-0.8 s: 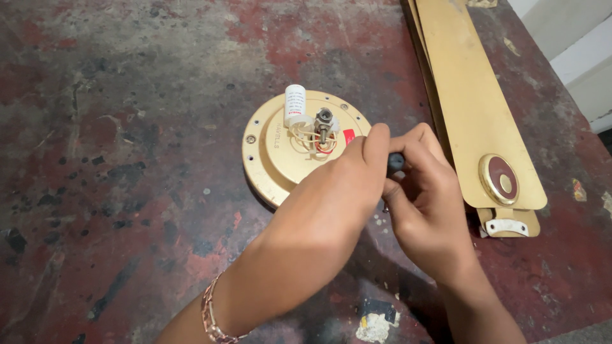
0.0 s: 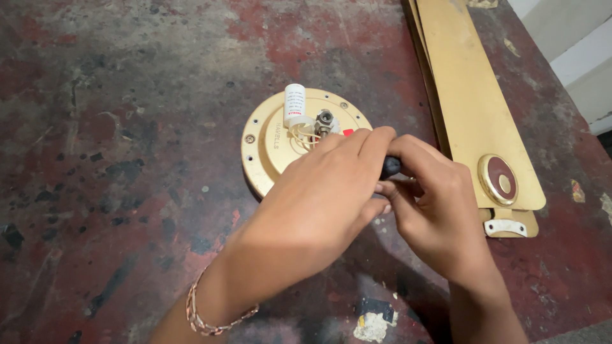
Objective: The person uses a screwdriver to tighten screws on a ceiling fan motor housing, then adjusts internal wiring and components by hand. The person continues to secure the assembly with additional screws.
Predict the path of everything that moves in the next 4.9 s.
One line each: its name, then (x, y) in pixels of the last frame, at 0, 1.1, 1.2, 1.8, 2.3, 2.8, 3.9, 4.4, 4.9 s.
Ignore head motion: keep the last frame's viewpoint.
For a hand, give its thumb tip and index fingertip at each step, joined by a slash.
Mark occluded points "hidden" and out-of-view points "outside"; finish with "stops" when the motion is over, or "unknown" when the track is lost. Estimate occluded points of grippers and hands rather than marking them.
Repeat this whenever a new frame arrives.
black-handled screwdriver: (390, 166) hidden hidden hidden hidden (385, 210) (380, 227) (367, 204) (363, 189)
left hand: (382, 204)/(382, 153) (404, 200)/(401, 152) (406, 202)/(397, 156) (382, 197)/(374, 164) (351, 200)/(364, 155) (370, 232)/(390, 180) (378, 229)/(406, 181) (354, 218)/(393, 154) (362, 206)/(372, 148)
right hand: (384, 183)/(380, 153) (396, 195)/(379, 164) (396, 197)/(378, 166) (379, 192)/(370, 168) (350, 190)/(346, 146) (342, 227)/(362, 183) (315, 235)/(346, 200) (340, 212)/(349, 178) (357, 192)/(358, 162)

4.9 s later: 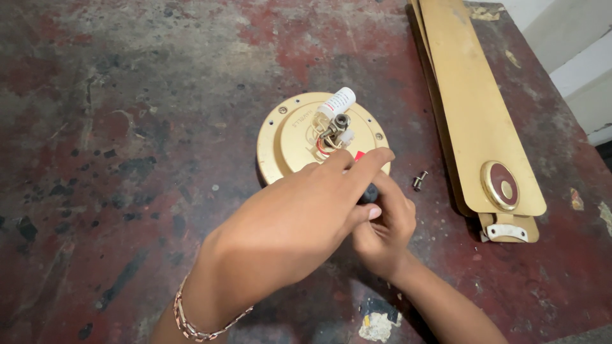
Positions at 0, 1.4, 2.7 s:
black-handled screwdriver: (369, 194) (380, 174) (392, 117)
left hand: (369, 210)/(379, 154) (357, 200)/(375, 146) (301, 165)/(309, 118)
right hand: (362, 196)/(363, 167) (371, 188)/(359, 163) (390, 131)/(401, 120)

